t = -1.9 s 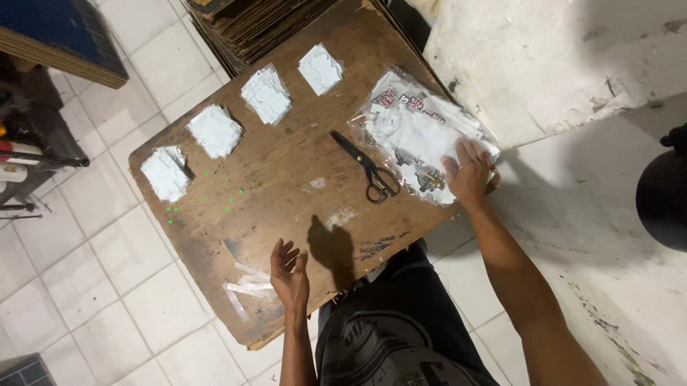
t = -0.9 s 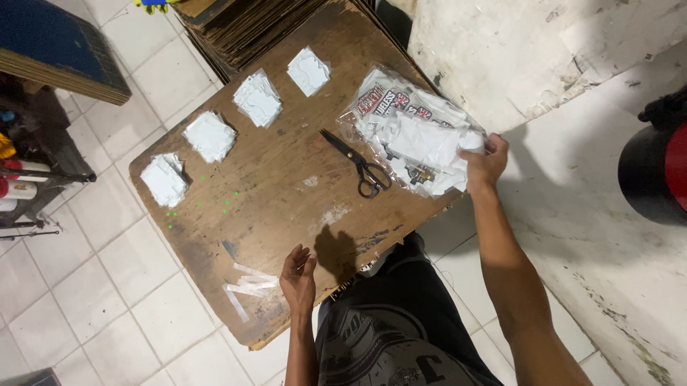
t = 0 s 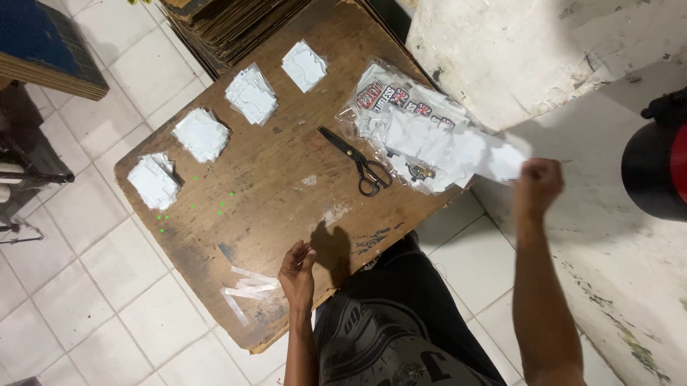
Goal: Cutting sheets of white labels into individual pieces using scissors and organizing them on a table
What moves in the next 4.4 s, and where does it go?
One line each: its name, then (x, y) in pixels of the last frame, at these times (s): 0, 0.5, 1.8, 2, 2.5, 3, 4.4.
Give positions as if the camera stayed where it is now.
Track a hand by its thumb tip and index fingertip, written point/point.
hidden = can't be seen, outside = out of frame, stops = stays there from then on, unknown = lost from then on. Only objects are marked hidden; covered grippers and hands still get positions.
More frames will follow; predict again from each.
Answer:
black scissors: (357, 160) (357, 160) (347, 204) (328, 231) (309, 222) (314, 222) (346, 154)
clear sheet with round white labels: (485, 154) (349, 181) (290, 195) (288, 194) (286, 194) (287, 195) (152, 184)
left hand: (313, 252)/(304, 242) (354, 222)/(340, 199) (293, 206)/(280, 205) (292, 204)/(279, 205) (290, 203)/(277, 205) (291, 205)/(278, 206) (153, 197)/(137, 200)
right hand: (524, 166)/(526, 163) (397, 160)/(402, 155) (350, 222)/(354, 204) (335, 236)/(338, 231) (312, 230)/(319, 230) (317, 234)/(324, 228) (307, 200)/(307, 175)

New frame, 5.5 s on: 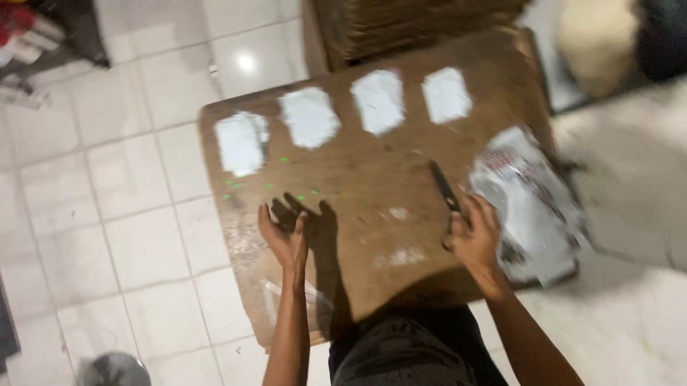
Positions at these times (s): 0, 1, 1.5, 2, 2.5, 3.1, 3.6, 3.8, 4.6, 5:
black scissors: (450, 204) (450, 204) (450, 204) (450, 204) (451, 207) (452, 235) (413, 280) (406, 267) (401, 256) (403, 249)
clear strip with curved white labels: hidden (530, 228) (597, 297) (451, 281) (354, 217) (362, 215) stops
left hand: (306, 215)/(265, 205) (403, 307)/(370, 283) (444, 327)/(442, 305) (462, 310)/(443, 274) (372, 228)/(356, 220) (381, 226)/(364, 216) (381, 220)/(365, 213) (383, 219)/(366, 212) (386, 222)/(370, 217) (386, 225)/(370, 218)
right hand: (460, 215)/(465, 200) (564, 254)/(568, 253) (656, 325)/(652, 314) (510, 267)/(512, 254) (447, 248)/(453, 232) (441, 260)/(447, 241) (422, 293)/(414, 278) (413, 281)/(407, 269) (403, 278)/(403, 262) (408, 268)/(407, 252)

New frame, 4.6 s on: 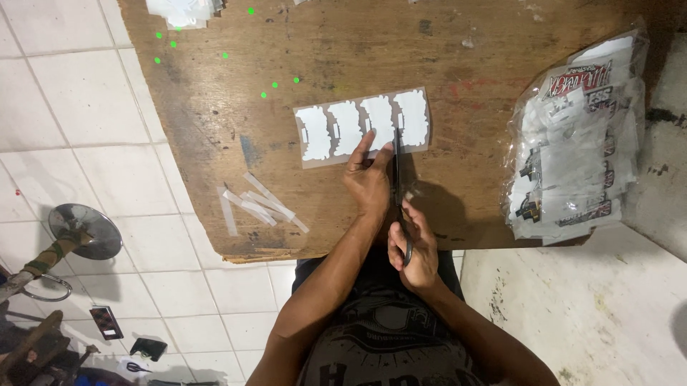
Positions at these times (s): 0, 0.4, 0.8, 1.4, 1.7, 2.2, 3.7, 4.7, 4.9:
black scissors: (398, 195) (404, 188) (409, 177) (407, 164) (438, 144) (456, 155) (408, 197) (413, 166) (411, 171)
clear strip with curved white labels: (363, 127) (361, 129) (362, 132) (353, 143) (363, 144) (376, 132) (382, 132) (370, 139) (362, 148)
left hand: (391, 149)/(370, 137) (390, 153)/(370, 139) (391, 157)/(372, 142) (390, 167)/(369, 151) (397, 165)/(380, 147) (386, 154)/(367, 137) (395, 153)/(375, 136) (396, 163)/(376, 145) (392, 167)/(371, 148)
right hand: (396, 226)/(399, 204) (405, 217)/(408, 194) (410, 205)/(411, 183) (412, 191)/(408, 167) (410, 177)/(440, 147) (442, 188)/(458, 160) (406, 225)/(411, 201) (418, 193)/(418, 170) (417, 196)/(414, 174)

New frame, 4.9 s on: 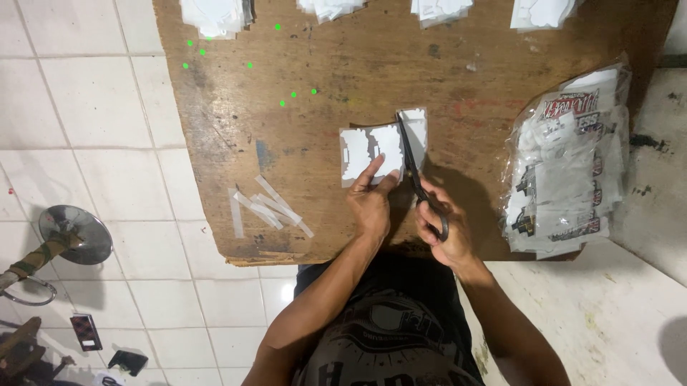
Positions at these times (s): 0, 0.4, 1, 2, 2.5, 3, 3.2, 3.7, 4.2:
black scissors: (415, 179) (421, 175) (461, 141) (410, 223) (410, 214) (410, 213) (411, 211) (419, 200) (425, 192)
clear strip with curved white labels: (371, 154) (369, 159) (395, 141) (398, 136) (401, 139) (400, 139) (399, 142) (395, 146) (389, 148)
left hand: (399, 174)/(380, 155) (397, 182)/(379, 164) (391, 162)/(375, 145) (397, 157)/(377, 142) (402, 160)/(381, 143) (399, 160)/(380, 144) (401, 162)/(381, 144) (404, 166)/(386, 147) (402, 169)/(384, 149)
right hand: (422, 201)/(419, 181) (424, 199)/(426, 176) (437, 178)/(466, 148) (418, 251)/(416, 229) (415, 242)/(413, 221) (411, 242)/(413, 220) (414, 239)/(414, 217) (423, 226)/(424, 205) (431, 218)/(430, 196)

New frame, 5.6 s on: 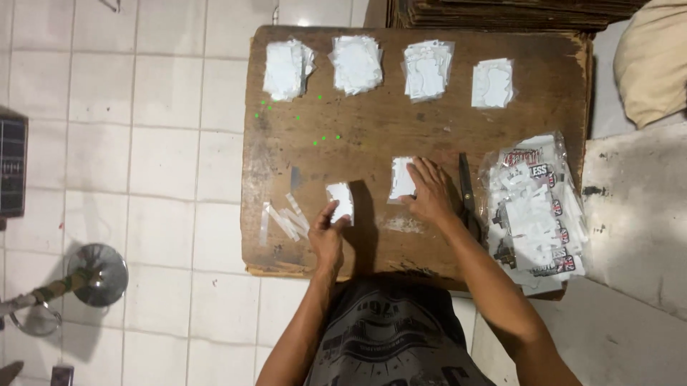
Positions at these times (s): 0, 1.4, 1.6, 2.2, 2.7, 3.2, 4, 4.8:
clear strip with curved white labels: (340, 203) (339, 171) (331, 175) (335, 152) (321, 164) (354, 141) (405, 125) hidden
single curved white label: (403, 179) (372, 150) (319, 94) hidden hidden hidden hidden hidden
single curved white label: hidden hidden hidden (338, 151) (355, 63) hidden hidden hidden
left hand: (350, 216)/(335, 201) (338, 183)/(336, 183) (330, 186)/(328, 186) (340, 164)/(334, 164) (324, 172)/(320, 173) (357, 157)/(351, 153) (397, 155)/(388, 137) (374, 197)/(370, 183)
right hand: (401, 197)/(409, 163) (376, 148)/(385, 133) (329, 92)/(332, 77) (348, 164)/(352, 151) (365, 76)/(368, 71) (367, 140)/(367, 135) (419, 128)/(417, 120) (533, 226)/(542, 219)

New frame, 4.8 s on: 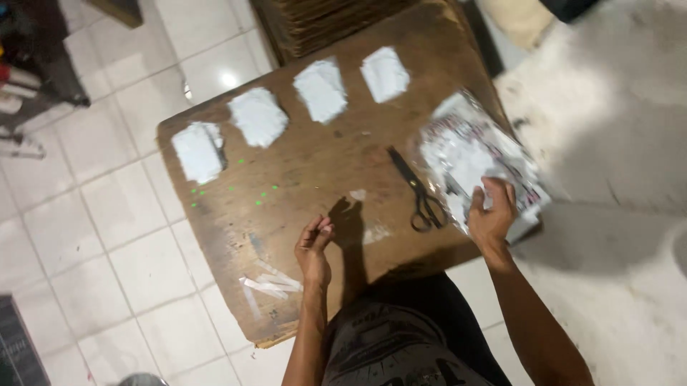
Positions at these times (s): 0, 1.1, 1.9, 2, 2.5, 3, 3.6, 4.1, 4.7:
black scissors: (418, 190) (418, 190) (418, 190) (418, 190) (418, 190) (419, 192) (395, 245) (357, 247) (356, 245)
clear sheet with angular white labels: hidden (486, 182) (531, 226) (479, 228) (336, 198) (332, 202) (332, 199) (333, 199) (338, 206)
left hand: (329, 228)/(321, 217) (369, 275)/(359, 261) (440, 294)/(440, 264) (439, 298)/(446, 268) (338, 217)/(320, 206) (333, 215)/(319, 208) (332, 212)/(317, 205) (334, 211)/(320, 205) (337, 213)/(322, 208)
right hand: (478, 185)/(480, 177) (491, 188)/(505, 180) (543, 244)/(576, 213) (506, 249)/(535, 211) (384, 200)/(392, 182) (421, 224)/(424, 205) (396, 269)/(395, 249) (360, 257)/(362, 250) (359, 259)/(361, 248)

